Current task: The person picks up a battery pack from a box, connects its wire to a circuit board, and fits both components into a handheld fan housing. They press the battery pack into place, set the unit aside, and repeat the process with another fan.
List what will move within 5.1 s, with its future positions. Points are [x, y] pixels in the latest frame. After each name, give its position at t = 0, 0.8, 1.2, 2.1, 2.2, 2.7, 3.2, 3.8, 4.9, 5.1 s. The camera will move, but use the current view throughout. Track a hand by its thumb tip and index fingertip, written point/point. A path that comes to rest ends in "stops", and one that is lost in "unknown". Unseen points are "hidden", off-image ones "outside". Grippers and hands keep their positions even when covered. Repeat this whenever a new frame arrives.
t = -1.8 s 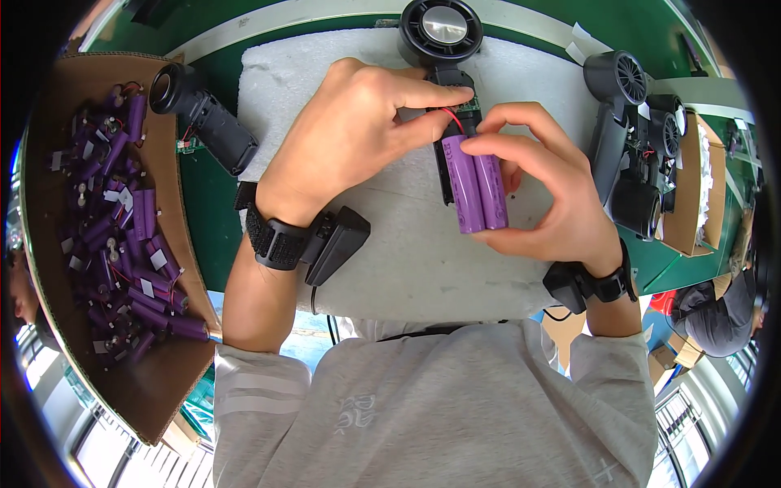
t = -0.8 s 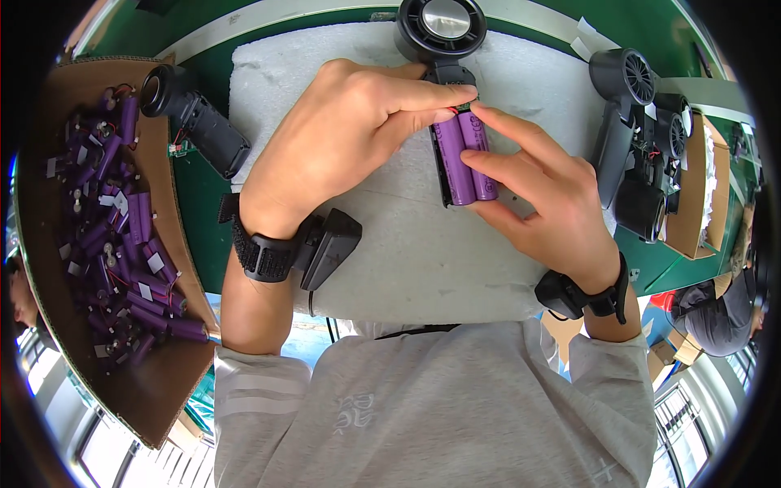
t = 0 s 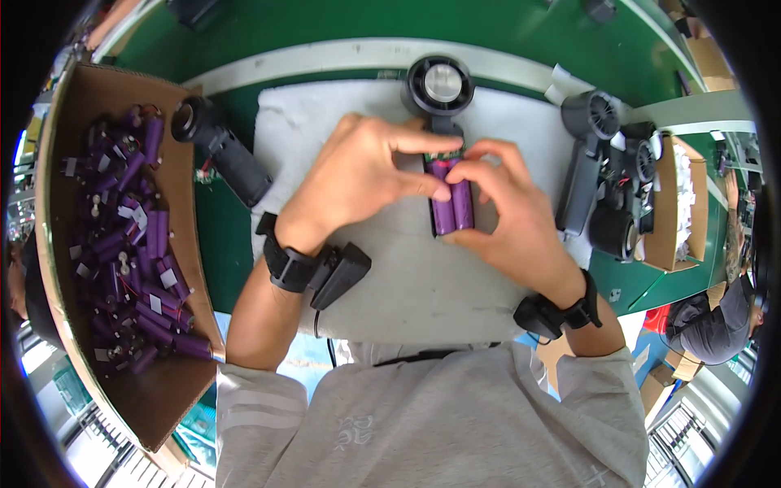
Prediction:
black handheld fan housing: [444, 140] [444, 152] outside outside outside outside outside hidden hidden hidden
purple battery pack: [449, 198] [446, 219] outside outside outside outside outside hidden hidden hidden
black handheld fan housing: hidden [623, 9] [623, 9] outside outside [475, 193] [490, 203] [489, 181] [471, 168] [471, 174]
purple battery pack: hidden hidden hidden hidden hidden [147, 316] [147, 316] [126, 342] [513, 194] [505, 203]
small green circuit board: hidden hidden hidden hidden hidden [476, 155] hidden hidden [441, 173] [445, 182]
white adhesive backing paper: hidden hidden hidden hidden hidden [145, 314] [145, 314] [126, 339] hidden hidden
left hand: [438, 193]/[452, 144] [451, 185]/[462, 138] [441, 142]/[442, 105] [450, 138]/[451, 120] [446, 119]/[448, 113] [498, 206]/[486, 177] [491, 196]/[485, 165] [495, 180]/[488, 157] [445, 195]/[452, 174] [445, 198]/[456, 183]
right hand: [458, 233]/[454, 182] [462, 224]/[455, 156] outside outside outside [563, 175]/[517, 163] [228, 296]/[211, 266] [122, 269]/[163, 268] [481, 188]/[493, 131] [471, 195]/[475, 144]

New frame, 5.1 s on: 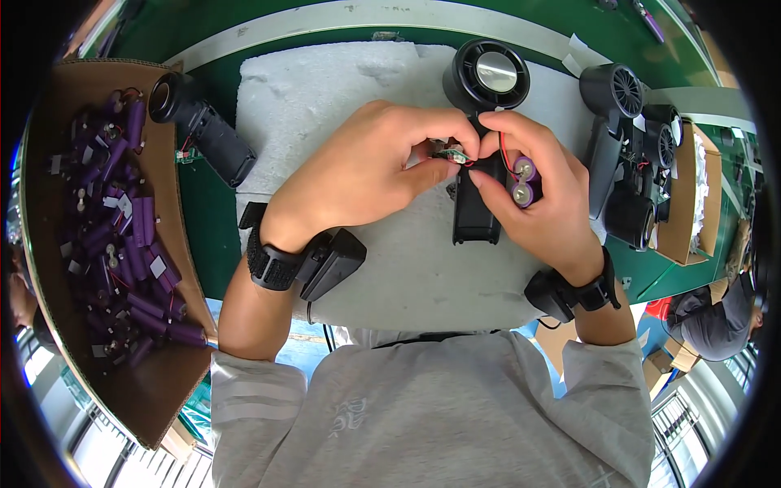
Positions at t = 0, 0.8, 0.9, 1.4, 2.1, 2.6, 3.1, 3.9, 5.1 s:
purple battery pack: [524, 181] [519, 192] [518, 192] [517, 193] [520, 198] [523, 193] [525, 192] [525, 191] [520, 186]
small green circuit board: [451, 152] [452, 155] [453, 155] [455, 159] [441, 148] [440, 147] [438, 147] [446, 135] [466, 148]
left hand: [451, 170]/[464, 153] [449, 166]/[463, 148] [442, 164]/[464, 151] [439, 159]/[463, 149] [459, 179]/[452, 161] [451, 169]/[447, 159] [443, 172]/[460, 147] [428, 170]/[450, 127] [437, 162]/[472, 131]
right hand: [480, 167]/[487, 110] [476, 169]/[474, 110] [477, 171]/[472, 110] [473, 174]/[467, 112] [475, 174]/[476, 166] [477, 171]/[477, 161] [474, 175]/[477, 163] [477, 173]/[480, 165] [467, 167]/[491, 139]

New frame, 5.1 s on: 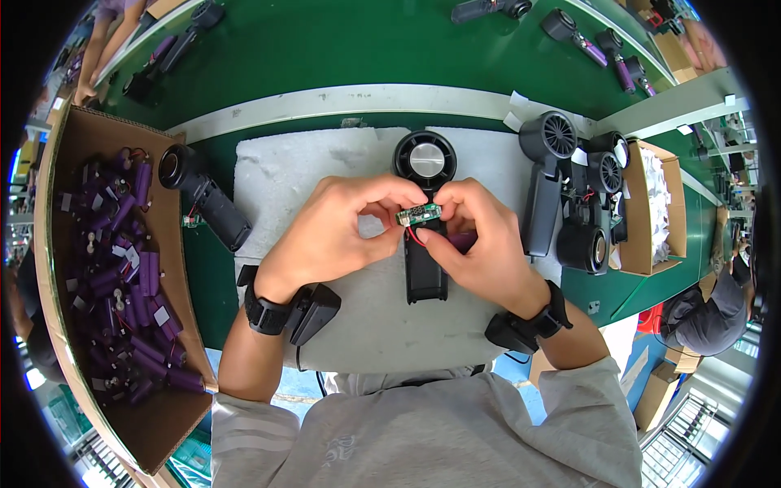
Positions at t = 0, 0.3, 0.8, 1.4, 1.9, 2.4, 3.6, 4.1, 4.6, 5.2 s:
black handheld fan housing: [426, 213] [425, 215] [427, 213] [428, 214] [427, 216] [428, 213] [425, 218] [432, 213] [434, 219] [444, 208]
purple battery pack: [461, 240] [461, 238] [465, 236] [468, 240] [469, 246] [477, 247] [468, 243] [479, 251] stops
black handheld fan housing: [492, 9] [492, 9] [492, 9] [492, 9] [492, 9] [492, 9] [492, 9] [492, 9] [579, 51] [405, 11]
small green circuit board: [420, 215] [425, 216] [429, 210] [432, 213] [433, 214] [429, 227] [425, 227] [435, 221] [435, 222] [446, 210]
left hand: [397, 229]/[422, 200] [393, 227]/[417, 202] [399, 228]/[415, 202] [398, 230]/[417, 210] [395, 229]/[416, 213] [400, 237]/[414, 214] [391, 229]/[425, 222] [409, 225]/[435, 215] [428, 230]/[453, 218] [435, 227]/[456, 208]
right hand: [423, 230]/[439, 204] [422, 228]/[441, 205] [426, 223]/[441, 199] [428, 226]/[437, 194] [432, 225]/[438, 200] [439, 233]/[443, 221] [430, 225]/[442, 210] [497, 194]/[509, 153] [568, 62]/[564, 54] [459, 5]/outside

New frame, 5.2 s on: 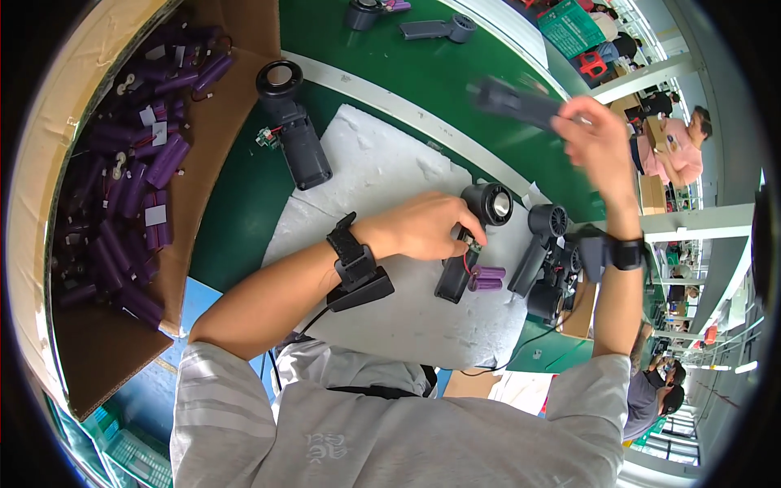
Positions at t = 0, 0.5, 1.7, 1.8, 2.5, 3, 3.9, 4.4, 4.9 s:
black handheld fan housing: [471, 242] [467, 273] [463, 218] stops
purple battery pack: [487, 278] [487, 278] [492, 260] [489, 261] stops
black handheld fan housing: [527, 106] [339, 115] [329, 117] stops
small green circuit board: [472, 244] hidden [463, 222] stops
left hand: [460, 253]/[478, 245] [471, 254]/[478, 246] [449, 238]/[468, 226] [449, 238]/[467, 225] [436, 232]/[461, 221] stops
right hand: [554, 122]/[559, 119] [370, 189]/[357, 166] [501, 250]/[500, 233] [501, 249]/[499, 234] [484, 265]/[493, 257] [487, 267]/[492, 262] [487, 272]/[494, 266] [489, 272]/[496, 269] [489, 276]/[498, 274]

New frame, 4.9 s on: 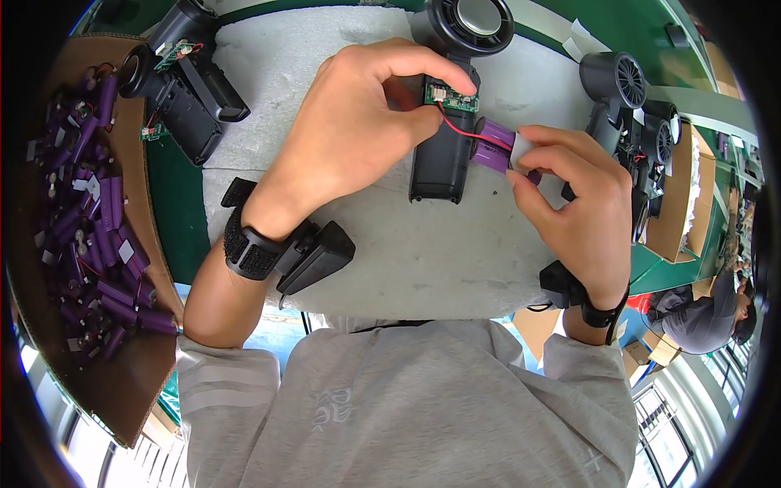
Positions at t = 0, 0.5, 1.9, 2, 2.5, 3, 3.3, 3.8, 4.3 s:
purple battery pack: [509, 151] [507, 151] [510, 155] [510, 155] [508, 156] [485, 211] [493, 217] [517, 173] [459, 186]
white adhesive backing paper: [520, 150] [520, 147] [630, 90] hidden hidden hidden hidden hidden hidden
left hand: [423, 116]/[457, 92] [426, 115]/[457, 91] [419, 122]/[449, 100] [420, 121]/[450, 99] [423, 118]/[454, 94] [420, 122]/[450, 96] [424, 124]/[451, 94] [440, 121]/[456, 91] [438, 124]/[453, 94]
right hand: [525, 174]/[538, 170] [528, 172]/[533, 167] [628, 126]/[628, 126] [696, 135]/[692, 130] [496, 170]/[487, 120] [496, 213]/[465, 132] [506, 267]/[459, 144] [519, 242]/[494, 107] [466, 240]/[454, 144]

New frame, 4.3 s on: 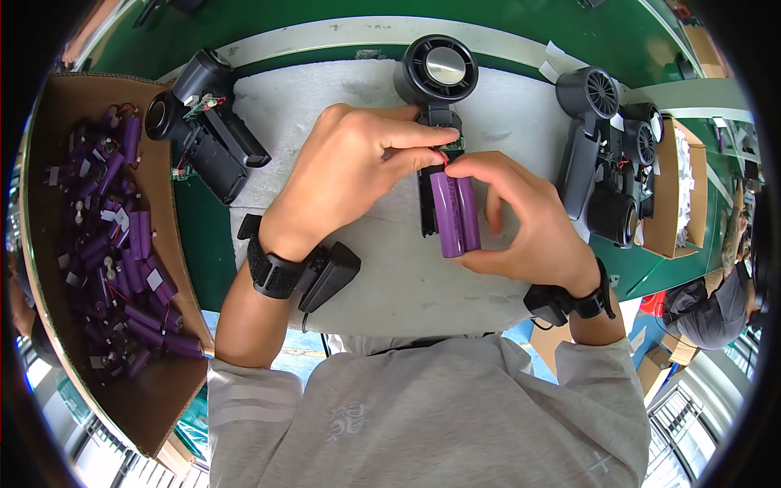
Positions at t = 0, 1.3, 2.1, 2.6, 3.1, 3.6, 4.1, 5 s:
black handheld fan housing: [439, 134] [429, 132] [417, 145] [414, 141] [419, 141] outside stops
purple battery pack: [455, 213] [442, 195] [430, 196] [425, 194] [423, 205] [374, 1] stops
small green circuit board: [447, 144] [447, 145] [441, 143] [440, 140] [447, 143] outside hidden hidden
left hand: [433, 161]/[443, 132] [432, 152]/[455, 133] [428, 179]/[445, 139] [435, 181]/[453, 133] [435, 184]/[456, 136] [440, 126]/[444, 83] [449, 121]/[454, 111] [458, 84]/[448, 103]
right hand: [467, 261]/[447, 177] [458, 235]/[447, 195] [449, 226]/[462, 187] [449, 226]/[451, 156] [451, 230]/[445, 160] [475, 97]/[483, 36] outside outside

